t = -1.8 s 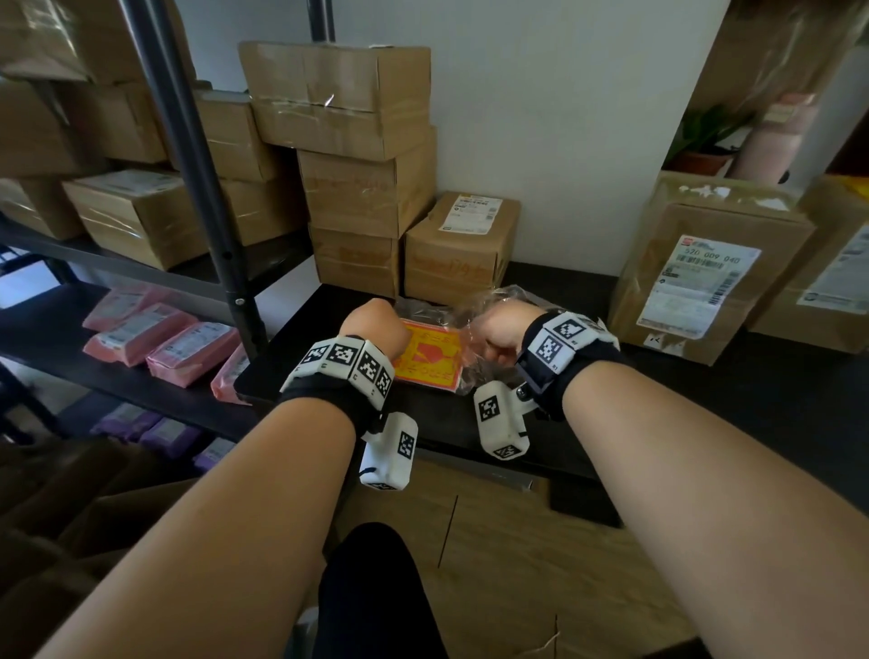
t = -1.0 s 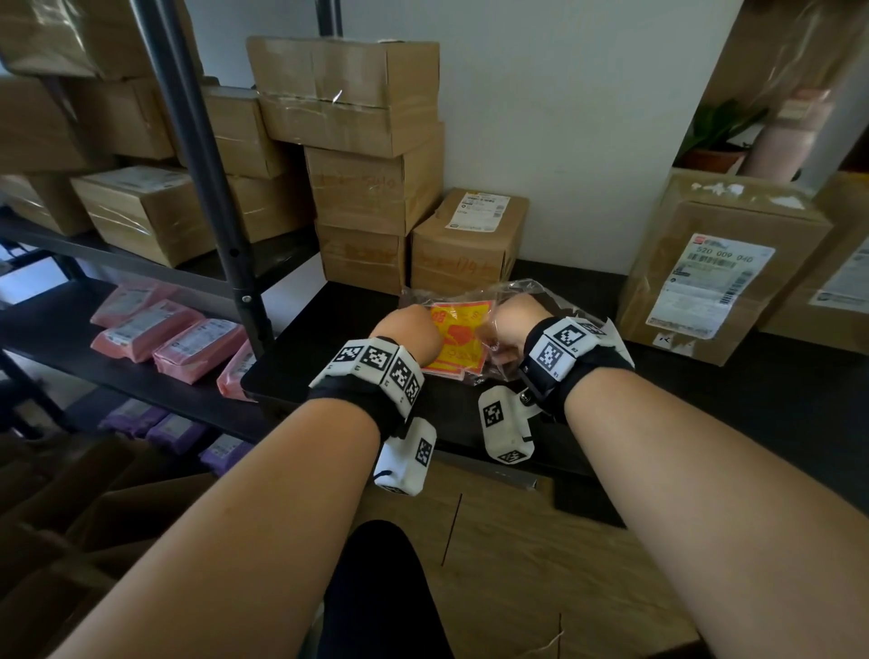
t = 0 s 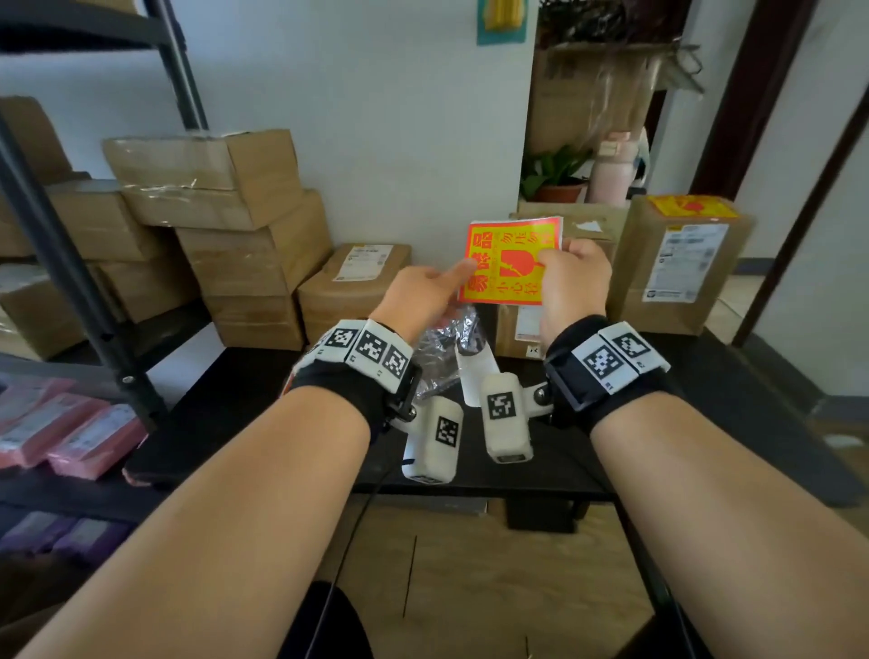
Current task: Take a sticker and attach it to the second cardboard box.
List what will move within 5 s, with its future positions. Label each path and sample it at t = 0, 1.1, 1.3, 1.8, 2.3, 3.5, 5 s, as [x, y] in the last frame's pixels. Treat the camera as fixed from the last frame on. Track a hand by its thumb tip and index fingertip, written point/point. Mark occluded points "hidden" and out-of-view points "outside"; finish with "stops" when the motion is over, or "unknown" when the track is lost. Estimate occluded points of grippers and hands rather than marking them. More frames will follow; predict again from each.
yellow and red fragile sticker: [513, 261] [549, 326] [543, 325] [545, 326] [537, 318] [634, 287] [558, 311]
curled white backing paper: hidden hidden hidden hidden hidden [540, 388] [600, 400]
left hand: [470, 261]/[465, 293] [537, 319]/[542, 318] [542, 318]/[545, 321] [544, 324]/[545, 323] [556, 317]/[554, 330] [494, 351]/[491, 365] [522, 289]/[524, 302]
right hand: [544, 257]/[546, 242] [546, 323]/[537, 321] [547, 323]/[538, 320] [549, 325]/[538, 321] [548, 335]/[545, 317] [685, 295]/[680, 282] [603, 262]/[597, 273]

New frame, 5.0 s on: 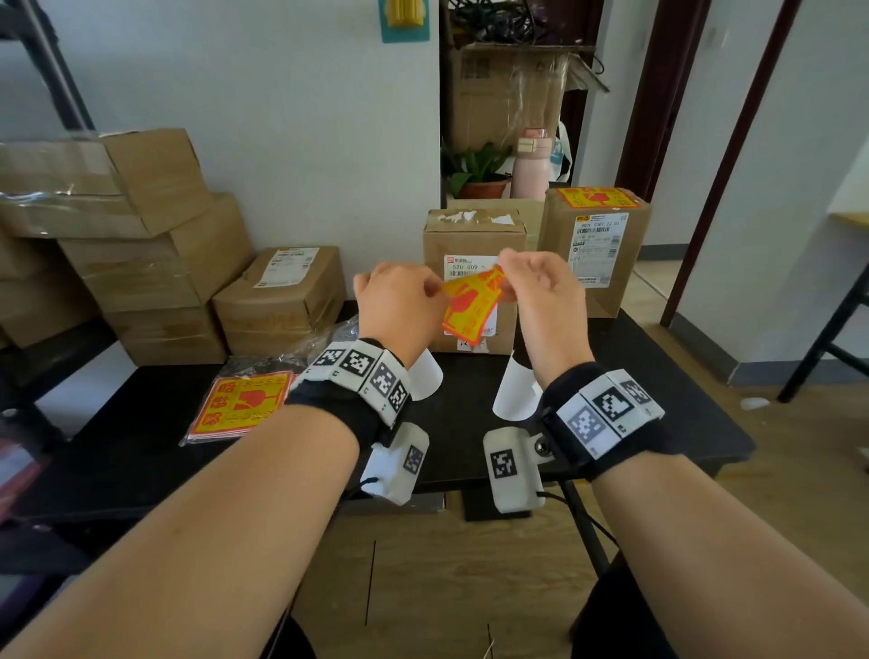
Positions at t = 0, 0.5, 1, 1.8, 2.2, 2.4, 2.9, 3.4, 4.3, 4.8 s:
yellow and red fragile sticker: [472, 303] [473, 246] [485, 183] [477, 209] [477, 209] [478, 211] [483, 212] [482, 219] [488, 224] [492, 221]
left hand: [439, 284]/[443, 297] [442, 249]/[446, 258] [451, 194]/[425, 176] [445, 206]/[420, 188] [442, 209]/[422, 188] [441, 209]/[425, 188] [448, 212]/[472, 201] [469, 211]/[474, 222] [479, 219]/[475, 212] [509, 227]/[479, 215]
right hand: [509, 253]/[507, 264] [507, 259]/[517, 250] [516, 189]/[535, 167] [506, 207]/[514, 188] [506, 208]/[513, 185] [505, 210]/[512, 184] [508, 217]/[512, 187] [504, 211]/[480, 220] [504, 210]/[493, 222] [518, 221]/[507, 214]

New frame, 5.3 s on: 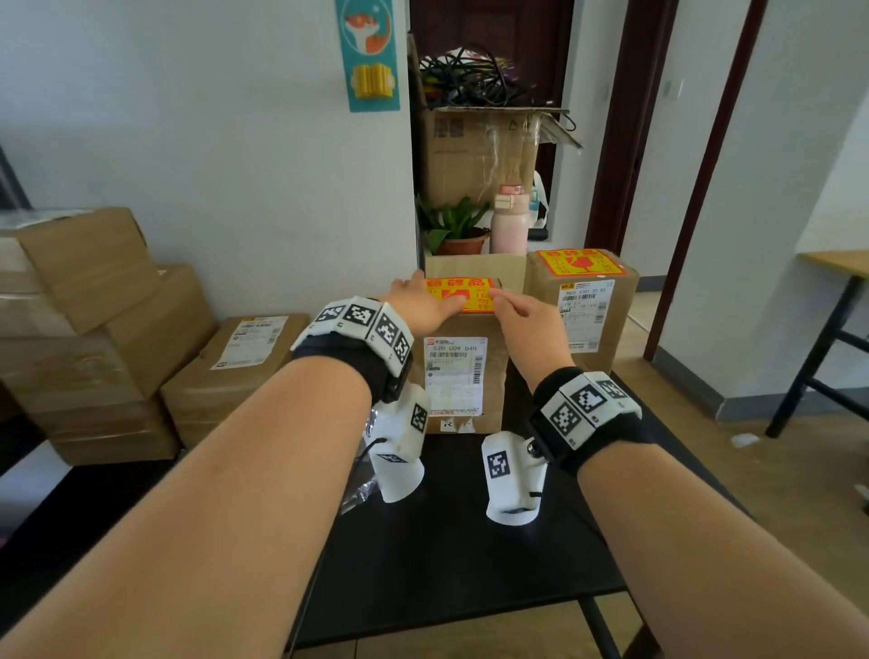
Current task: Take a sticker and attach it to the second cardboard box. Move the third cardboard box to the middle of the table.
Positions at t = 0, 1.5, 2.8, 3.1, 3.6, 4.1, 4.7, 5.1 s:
yellow and red fragile sticker: [462, 292] [486, 268] stops
cardboard box with shipping label: [459, 359] [486, 323] [485, 313] stops
curled white backing paper: [399, 477] [399, 477] [433, 442] [519, 433] [501, 457] stops
curled white backing paper: [513, 508] [513, 508] [525, 476] [555, 450] [536, 453] stops
left hand: [465, 300]/[423, 284] [448, 293]/[459, 297] [454, 477]/[442, 461] [507, 463]/[508, 434] [410, 339]/[423, 339] [79, 286]/[113, 267] outside outside
right hand: [502, 294]/[490, 286] [519, 292]/[511, 282] [532, 448]/[521, 445] [554, 420]/[548, 401] [508, 354]/[488, 341] [270, 292]/[275, 287] [39, 223]/[93, 244] [31, 222]/[81, 261]

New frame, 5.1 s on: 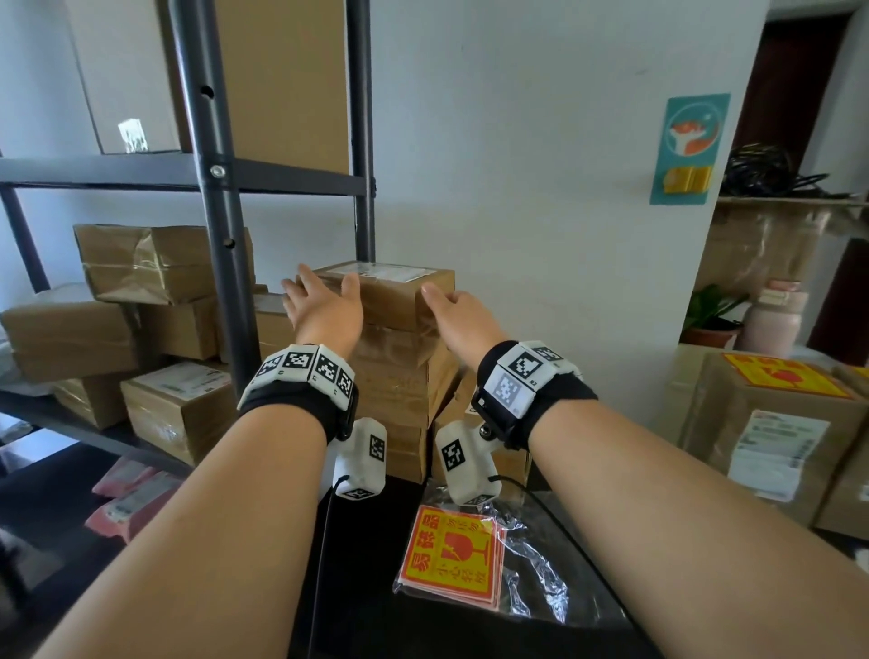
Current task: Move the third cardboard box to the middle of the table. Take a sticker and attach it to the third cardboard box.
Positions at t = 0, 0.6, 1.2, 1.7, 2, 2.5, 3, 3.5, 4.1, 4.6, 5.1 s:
clear plastic bag of stickers: [505, 560] [505, 560] [505, 560] [505, 560] [505, 560] [505, 560] [505, 560] [577, 591] [533, 585] [513, 577] [540, 577]
cardboard box with label and torn white patches: [380, 310] [409, 294] [585, 337] [777, 492] [788, 512] [804, 530] [830, 552] stops
yellow and red fragile sticker: [452, 552] [452, 552] [452, 552] [452, 552] [452, 552] [452, 552] [452, 552] [452, 552] [452, 552] [452, 552] [512, 561]
left hand: [349, 275]/[300, 265] [378, 261]/[325, 262] [557, 309]/[540, 271] [770, 450]/[716, 382] [767, 474]/[730, 403] [735, 476]/[733, 421] [596, 451]/[612, 439] [479, 520]/[479, 531] [466, 539]/[449, 543] [460, 528]/[454, 540] [455, 535]/[453, 551]
right hand: [426, 281]/[429, 310] [467, 267]/[473, 294] [650, 362]/[674, 367] [796, 501]/[825, 474] [807, 510]/[843, 477] [811, 508]/[850, 467] [811, 466]/[804, 424] [629, 527]/[609, 523] [545, 571]/[525, 559] [522, 549]/[517, 538] [540, 531]/[534, 536]

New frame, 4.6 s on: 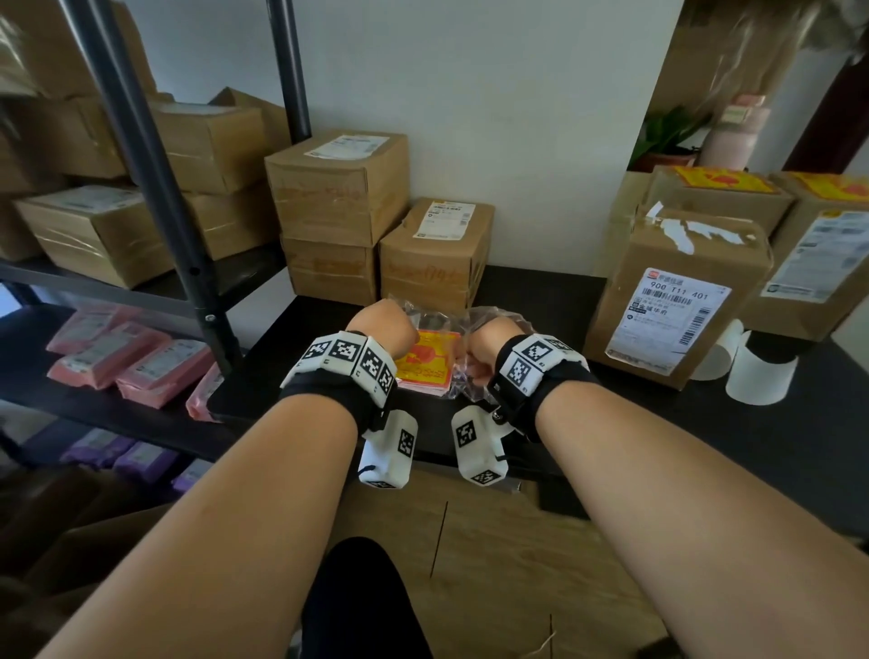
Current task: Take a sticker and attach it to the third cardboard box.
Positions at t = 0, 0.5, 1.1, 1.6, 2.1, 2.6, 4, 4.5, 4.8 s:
clear plastic bag of stickers: [448, 353] [468, 349] [488, 329] [424, 331] stops
yellow and red fragile sticker: [426, 357] [450, 346] [616, 255] [674, 307] [728, 345] [714, 352] [814, 337] outside outside
curled white backing paper: hidden hidden hidden hidden hidden hidden [631, 315] [755, 390] [732, 411]
left hand: [407, 334]/[402, 346] [401, 337]/[400, 350] [446, 297]/[439, 319] [575, 252]/[576, 245] [602, 308]/[604, 308] [623, 311]/[632, 314] [570, 308]/[580, 300] [679, 376]/[688, 365] [689, 403]/[692, 397]
right hand: [462, 345]/[459, 340] [479, 329]/[475, 338] [618, 244]/[614, 248] [665, 287]/[650, 288] [671, 305]/[718, 251] [636, 312]/[620, 311] [814, 323]/[802, 306] outside outside

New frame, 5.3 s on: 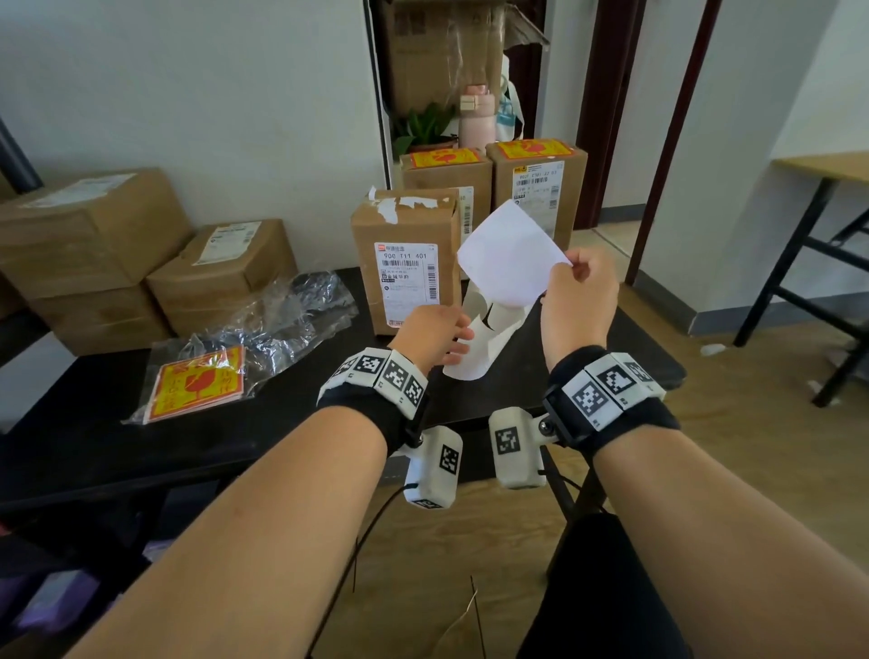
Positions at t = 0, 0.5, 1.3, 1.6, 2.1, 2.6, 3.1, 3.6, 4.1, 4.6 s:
yellow and red fragile sticker: [512, 254] [477, 257] [405, 271] [402, 298] [421, 256] [415, 207] [404, 165] [405, 181] [409, 192] [407, 193]
left hand: [459, 315]/[473, 328] [465, 295]/[468, 271] [370, 277]/[374, 278] [380, 297]/[376, 303] [373, 265]/[364, 249] [361, 204]/[357, 213] [370, 180]/[360, 174] [374, 183]/[364, 185] [384, 188]/[358, 176] [386, 188]/[365, 169]
right hand: [567, 267]/[564, 252] [517, 268]/[511, 262] [467, 257]/[470, 243] [433, 256]/[446, 230] [456, 239]/[450, 248] [444, 199]/[439, 209] [432, 160]/[439, 143] [435, 181]/[439, 155] [442, 192]/[446, 167] [440, 191]/[445, 168]

